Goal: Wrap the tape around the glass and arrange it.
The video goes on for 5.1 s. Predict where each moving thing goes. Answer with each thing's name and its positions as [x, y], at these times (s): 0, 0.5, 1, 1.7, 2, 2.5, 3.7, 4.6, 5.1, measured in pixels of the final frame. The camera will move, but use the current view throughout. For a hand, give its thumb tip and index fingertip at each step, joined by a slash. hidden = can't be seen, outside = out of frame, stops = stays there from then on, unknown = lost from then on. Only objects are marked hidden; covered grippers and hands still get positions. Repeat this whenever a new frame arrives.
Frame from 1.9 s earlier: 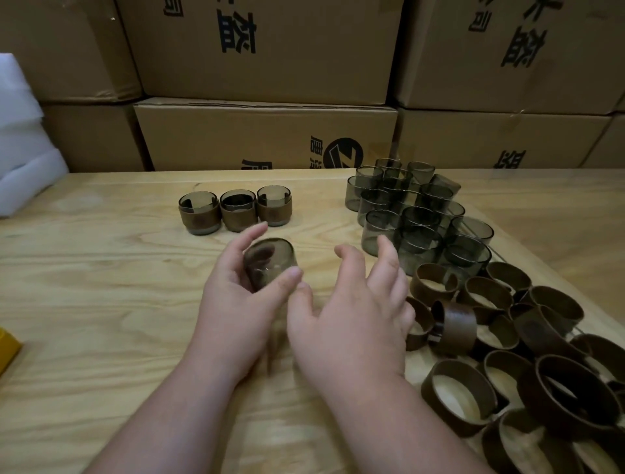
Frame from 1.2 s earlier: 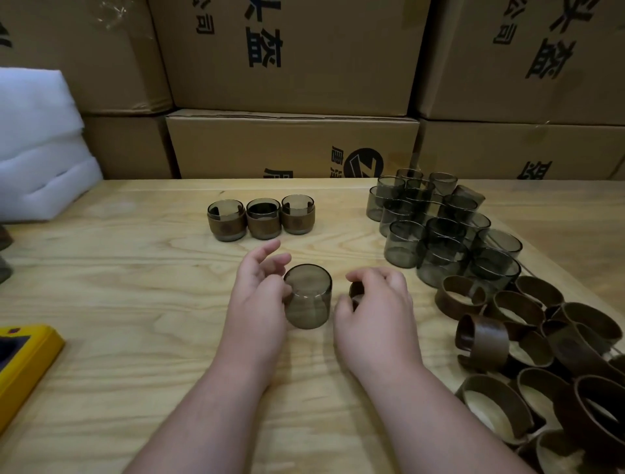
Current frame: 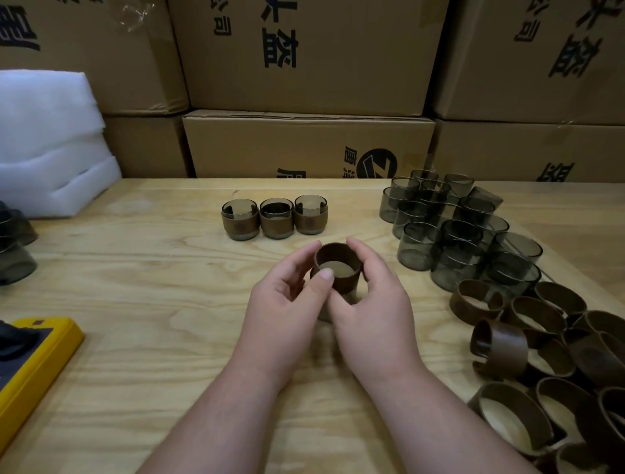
smoky glass cup: [332, 298] [332, 298] [332, 298] [328, 295] [325, 291] [348, 270] [332, 260] [344, 262] [340, 264]
brown tape band: [337, 267] [323, 259] [325, 260] [327, 265] [325, 265] [343, 243] [331, 244] [343, 254] [340, 259]
left hand: [325, 275]/[323, 244] [320, 267]/[306, 244] [325, 274]/[308, 249] [319, 284]/[315, 256] [311, 279]/[309, 253] [349, 294]/[326, 248] [316, 271]/[319, 253] [335, 287]/[327, 244] [326, 291]/[325, 247]
right hand: [319, 282]/[339, 242] [323, 275]/[337, 250] [331, 280]/[346, 247] [339, 283]/[345, 266] [339, 279]/[337, 272] [359, 252]/[359, 249] [353, 256]/[344, 248] [353, 275]/[341, 276] [350, 283]/[340, 289]

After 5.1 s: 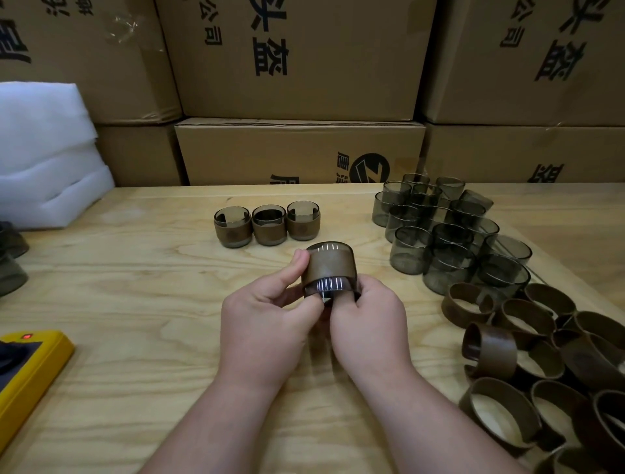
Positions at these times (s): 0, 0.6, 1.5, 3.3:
smoky glass cup: [329, 272] [318, 281] [206, 242] [192, 231]
brown tape band: [329, 266] [321, 289] [207, 250] [192, 238]
left hand: [316, 299]/[313, 255] [322, 287]/[298, 246] [231, 242]/[191, 233] [204, 241]/[156, 214]
right hand: [341, 290]/[331, 295] [321, 288]/[335, 266] [307, 309]/[298, 300] [304, 308]/[299, 308]

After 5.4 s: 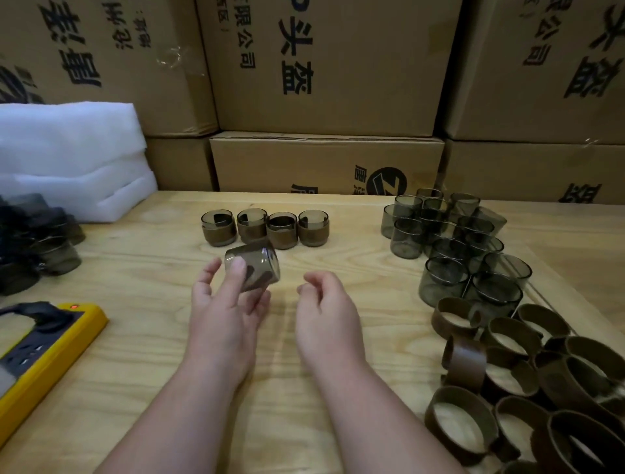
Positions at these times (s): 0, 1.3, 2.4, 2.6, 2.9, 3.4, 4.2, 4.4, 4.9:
smoky glass cup: [253, 266] [301, 283] [288, 273] [282, 271] [281, 270] [285, 268] [295, 274] [303, 274] [307, 262]
left hand: [242, 259]/[225, 255] [284, 259]/[303, 263] [301, 253]/[289, 255] [287, 248]/[288, 255] [295, 252]/[305, 257] [296, 248]/[302, 252] [290, 249]/[293, 238] [297, 252]/[296, 233] [330, 286]/[302, 244]
right hand: [318, 284]/[308, 277] [302, 262]/[302, 274] [296, 280]/[301, 256] [276, 287]/[294, 264] [305, 266]/[304, 269] [285, 280]/[307, 263] [283, 278]/[313, 265] [310, 264]/[319, 265] [332, 263]/[329, 258]

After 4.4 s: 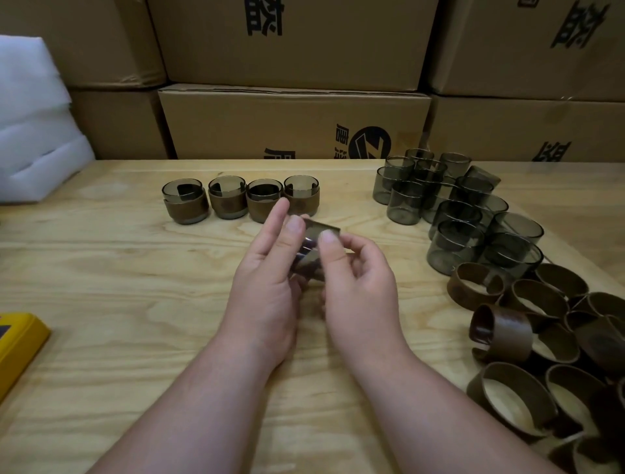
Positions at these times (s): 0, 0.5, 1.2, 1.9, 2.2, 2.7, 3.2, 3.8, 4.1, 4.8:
smoky glass cup: [312, 249] [313, 234] [342, 249] [339, 258] [342, 250] [332, 248] [345, 257] [350, 265] [336, 246] [349, 254]
left hand: [308, 222]/[297, 199] [345, 261]/[305, 213] [344, 272]/[339, 221] [347, 285]/[353, 225] [346, 276]/[348, 222] [361, 276]/[329, 218] [355, 280]/[354, 227] [351, 297]/[358, 237] [364, 279]/[329, 216] [348, 288]/[348, 235]
right hand: [324, 236]/[327, 238] [352, 233]/[335, 228] [310, 244]/[340, 231] [368, 219]/[343, 245] [319, 238]/[332, 228] [357, 236]/[340, 225] [314, 242]/[349, 228] [395, 228]/[357, 240] [368, 242]/[342, 227] [317, 239]/[357, 233]

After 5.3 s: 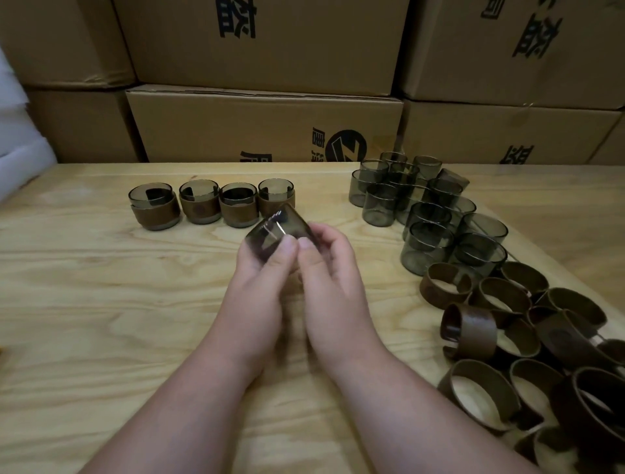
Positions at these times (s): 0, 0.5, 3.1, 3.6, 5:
smoky glass cup: [280, 237] [293, 249] [286, 268] [263, 289] [268, 308]
brown tape band: [469, 331] [469, 331] [232, 288] [209, 274] [236, 246]
left hand: [290, 242]/[292, 225] [256, 228]/[272, 212] [227, 284]/[205, 263] [162, 242]/[178, 251] [243, 256]/[196, 235]
right hand: [290, 246]/[297, 228] [247, 272]/[305, 235] [249, 284]/[287, 236] [223, 318]/[269, 256] [269, 278]/[265, 251]

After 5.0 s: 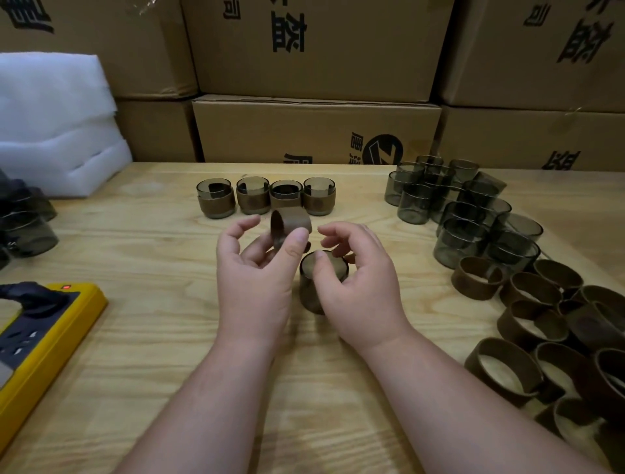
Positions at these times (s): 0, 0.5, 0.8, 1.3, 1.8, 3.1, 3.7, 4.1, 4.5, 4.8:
smoky glass cup: [320, 281] [320, 281] [320, 281] [320, 281] [320, 281] [322, 268] [318, 267] [316, 241] [312, 253] [313, 259]
brown tape band: [291, 229] [290, 232] [298, 232] [319, 243] [318, 250] [320, 266] [318, 259] [317, 235] [312, 261] [313, 268]
left hand: [299, 235]/[262, 217] [309, 237]/[273, 211] [312, 242]/[281, 209] [330, 256]/[310, 219] [316, 269]/[309, 233] [290, 252]/[302, 269] [304, 250]/[304, 255] [312, 252]/[299, 232] [314, 271]/[290, 245] [294, 269]/[269, 229]
right hand: [318, 255]/[317, 232] [315, 248]/[318, 216] [313, 246]/[319, 218] [333, 259]/[335, 227] [332, 264]/[334, 239] [351, 256]/[352, 283] [330, 248]/[332, 264] [323, 265]/[331, 235] [319, 273]/[328, 245] [328, 270]/[336, 243]

